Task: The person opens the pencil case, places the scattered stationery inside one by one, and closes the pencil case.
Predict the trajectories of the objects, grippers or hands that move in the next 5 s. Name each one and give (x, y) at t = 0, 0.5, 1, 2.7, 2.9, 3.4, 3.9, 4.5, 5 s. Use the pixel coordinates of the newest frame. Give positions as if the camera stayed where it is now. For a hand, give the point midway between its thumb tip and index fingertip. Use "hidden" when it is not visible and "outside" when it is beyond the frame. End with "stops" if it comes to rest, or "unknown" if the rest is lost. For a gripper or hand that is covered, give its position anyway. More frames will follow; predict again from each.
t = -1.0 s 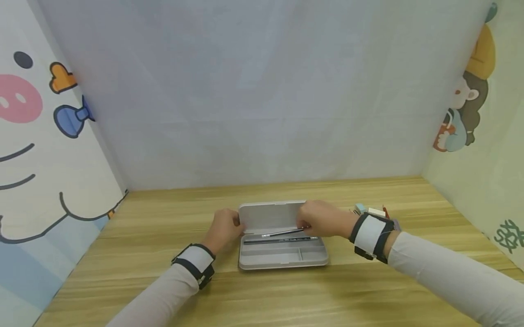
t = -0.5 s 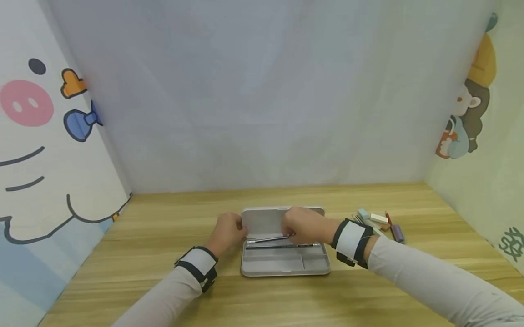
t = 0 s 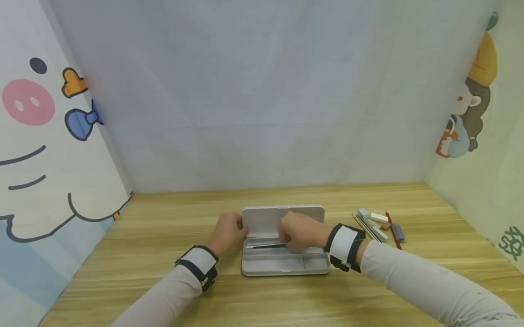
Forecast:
purple eraser: (398, 233) (398, 233) (398, 233) (398, 233) (399, 233) (400, 233) (395, 217) (352, 213) (307, 241)
right hand: (284, 237) (281, 242) (292, 239) (389, 222) (390, 223) (392, 227) (387, 218) (347, 214) (305, 238)

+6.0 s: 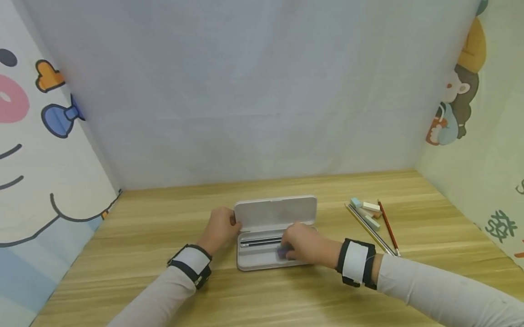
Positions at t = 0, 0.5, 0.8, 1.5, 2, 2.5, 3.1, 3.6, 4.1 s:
white eraser: (371, 206) (371, 206) (371, 206) (371, 206) (369, 206) (368, 205) (368, 204) (347, 217) (322, 231)
right hand: (281, 249) (280, 250) (280, 250) (312, 233) (351, 204) (359, 202) (359, 204) unknown

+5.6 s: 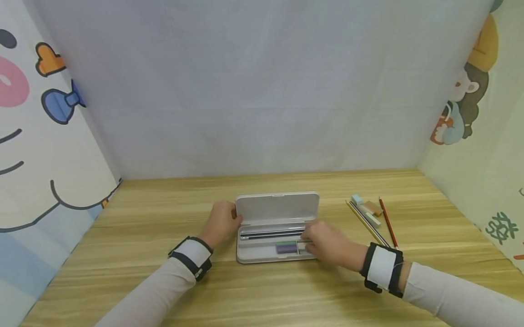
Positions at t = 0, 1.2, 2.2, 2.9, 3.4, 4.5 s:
pale green eraser: (373, 219) hidden (355, 214) (310, 245) (304, 249) (306, 250)
right hand: (300, 239) (361, 211) (346, 210) (305, 237) (300, 244) (320, 221)

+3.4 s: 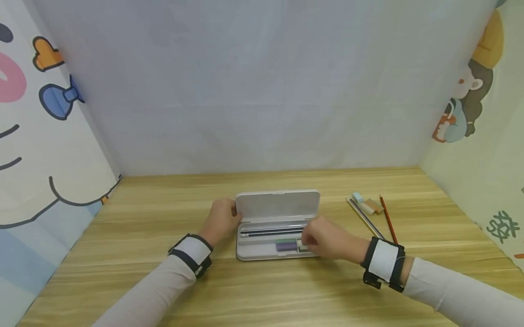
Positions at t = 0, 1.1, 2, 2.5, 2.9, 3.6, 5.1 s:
light blue eraser: (358, 197) (358, 197) hidden hidden hidden (338, 209) (303, 240)
right hand: (300, 241) (320, 219) (347, 189) (348, 191) (349, 190) (332, 206) (296, 237)

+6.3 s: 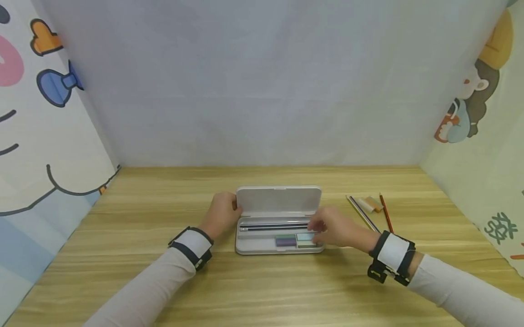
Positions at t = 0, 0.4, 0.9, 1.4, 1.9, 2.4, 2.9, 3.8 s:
beige eraser: (366, 205) (366, 205) (366, 205) (366, 205) (366, 205) (366, 206) (365, 203) (361, 193)
right hand: (306, 231) (331, 219) (361, 200) (362, 197) (361, 198) (356, 202) (353, 199) (349, 190)

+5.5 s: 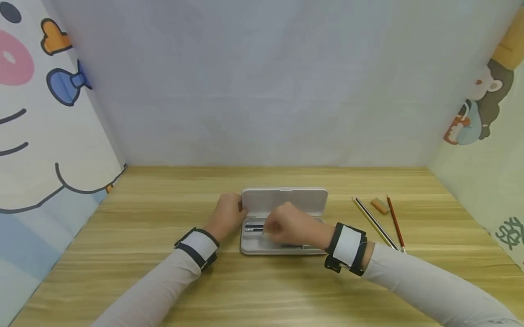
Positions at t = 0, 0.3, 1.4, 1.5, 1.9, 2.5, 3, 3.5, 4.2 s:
orange-brown eraser: (380, 206) (380, 206) (380, 206) (380, 206) (380, 206) (377, 204) (366, 202) (342, 208) (293, 224)
right hand: (265, 231) (261, 235) (298, 227) (314, 223) (365, 189) (369, 204) (355, 201) (335, 208) (287, 224)

